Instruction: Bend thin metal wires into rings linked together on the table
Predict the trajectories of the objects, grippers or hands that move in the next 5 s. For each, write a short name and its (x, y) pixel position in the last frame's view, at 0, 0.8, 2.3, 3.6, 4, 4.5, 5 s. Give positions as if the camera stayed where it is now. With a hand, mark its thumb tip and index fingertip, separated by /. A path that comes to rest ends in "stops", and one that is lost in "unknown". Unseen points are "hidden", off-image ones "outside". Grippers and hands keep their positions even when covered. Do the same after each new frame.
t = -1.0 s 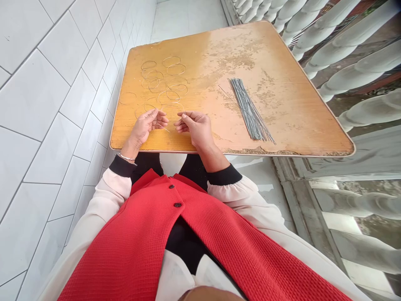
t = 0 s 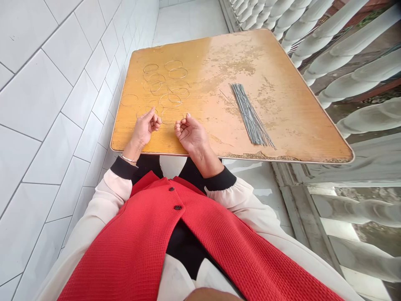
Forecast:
left hand: (153, 101)/(155, 121) (152, 103)/(157, 123) (160, 123)/(164, 125) (169, 147)/(165, 127) (157, 146)/(157, 135) (153, 140)/(153, 131) (148, 140)/(149, 133)
right hand: (184, 109)/(184, 122) (186, 107)/(183, 125) (174, 125)/(173, 123) (165, 158)/(165, 137) (163, 155)/(161, 138) (169, 146)/(168, 135) (246, 127)/(258, 124)

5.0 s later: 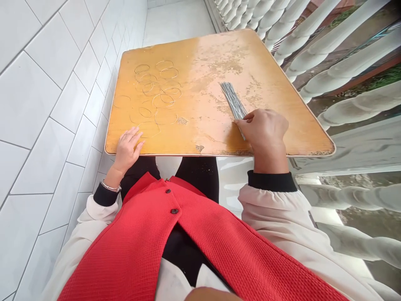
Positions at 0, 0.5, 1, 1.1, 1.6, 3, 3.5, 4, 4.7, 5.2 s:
thin pliable metal wire: hidden (242, 119) (163, 130) (162, 128) (170, 127) (155, 137) (155, 137) (155, 137) (149, 133) (151, 135)
straight thin metal wire: hidden (243, 121) (170, 132) (169, 130) (184, 123) hidden hidden hidden (193, 131) (193, 131)
left hand: (142, 142)/(143, 134) (137, 141)/(139, 134) (142, 129)/(146, 124) (139, 127)/(143, 123) (156, 136)/(156, 136) (150, 138)/(153, 140) (150, 140)/(153, 142) (150, 140)/(153, 142) (138, 135)/(145, 133) (141, 138)/(144, 139)
right hand: (235, 125)/(247, 121) (254, 122)/(256, 116) (182, 135)/(178, 138) (185, 130)/(181, 133) (188, 126)/(187, 127) (158, 135)/(158, 139) (157, 134)/(156, 140) (157, 135)/(157, 138) (159, 134)/(157, 138) (161, 136)/(157, 136)

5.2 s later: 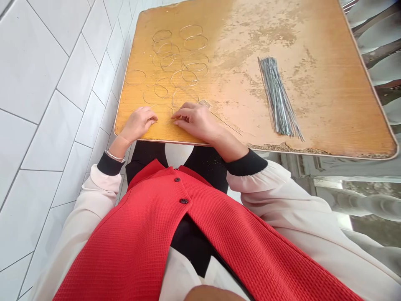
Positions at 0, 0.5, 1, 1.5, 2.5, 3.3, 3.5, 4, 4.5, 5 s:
left hand: (153, 121)/(156, 123) (154, 127)/(156, 118) (160, 127)/(159, 119) (169, 121)/(170, 122) (169, 129)/(171, 131) (166, 127)/(168, 132) (167, 129)/(167, 132) (167, 129)/(166, 134) (162, 130)/(164, 127) (156, 127)/(158, 126)
right hand: (176, 120)/(171, 120) (177, 124)/(173, 127) (182, 122)/(174, 114) (176, 118)/(178, 110) (169, 115)/(177, 117) (169, 114)/(179, 117) (170, 114)/(179, 117) (173, 115)/(178, 117) (169, 113)/(179, 117) (173, 117)/(175, 115)

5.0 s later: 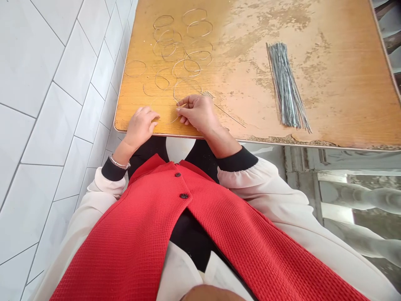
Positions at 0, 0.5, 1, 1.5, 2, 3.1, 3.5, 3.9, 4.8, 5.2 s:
thin pliable metal wire: (166, 110) (165, 108) (166, 108) (164, 108) (165, 111) (168, 112) (179, 109) (178, 116) stops
left hand: (157, 121)/(159, 120) (164, 122)/(167, 125) (168, 122)/(169, 125) (168, 123)/(168, 127) (154, 120)/(159, 118) (159, 116)/(159, 113) (176, 118)/(172, 118) (175, 98)/(174, 96) (180, 91)/(177, 104) (184, 95)/(178, 107)
right hand: (174, 111)/(176, 108) (173, 107)/(180, 105) (173, 107)/(180, 106) (170, 109)/(177, 106) (171, 110)/(178, 105) (186, 110)/(189, 100) (195, 98)/(188, 105) (190, 102)/(186, 111) (196, 99)/(189, 115) (191, 107)/(187, 121)

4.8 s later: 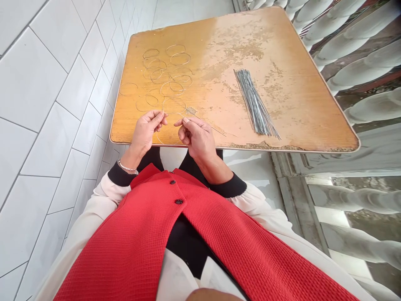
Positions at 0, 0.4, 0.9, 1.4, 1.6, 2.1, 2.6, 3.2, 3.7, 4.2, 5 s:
left hand: (168, 108)/(166, 118) (171, 111)/(167, 121) (173, 116)/(170, 122) (169, 116)/(165, 122) (167, 114)/(164, 121) (167, 112)/(165, 121) (160, 113)/(160, 121) (163, 115)/(159, 124) (167, 116)/(162, 125) (165, 124)/(166, 124) (165, 115)/(165, 115)
right hand: (181, 114)/(177, 127) (177, 121)/(176, 133) (176, 125)/(175, 135) (175, 122)/(173, 131) (178, 120)/(172, 127) (178, 119)/(172, 128) (176, 128)/(175, 126) (175, 125)/(177, 126) (171, 126)/(172, 130) (179, 120)/(180, 123) (170, 132)/(170, 132)

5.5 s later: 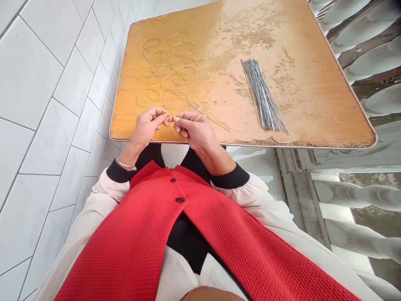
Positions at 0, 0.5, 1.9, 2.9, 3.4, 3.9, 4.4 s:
thin pliable metal wire: (169, 125) (169, 126) (168, 125) (163, 120) (161, 121) (160, 118) (160, 118)
straight thin metal wire: (207, 115) (207, 115) (207, 115) (207, 115) (207, 115) (201, 112) (200, 106)
left hand: (170, 113)/(167, 117) (171, 118)/(166, 120) (166, 115)/(165, 120) (167, 97)/(166, 105) (151, 113)/(151, 112) (178, 141)/(173, 120) (173, 122)/(169, 106)
right hand: (168, 117)/(171, 122) (168, 119)/(170, 123) (169, 120)/(168, 122) (170, 114)/(174, 118) (167, 123)/(173, 119) (214, 121)/(209, 119) (216, 117)/(212, 121)

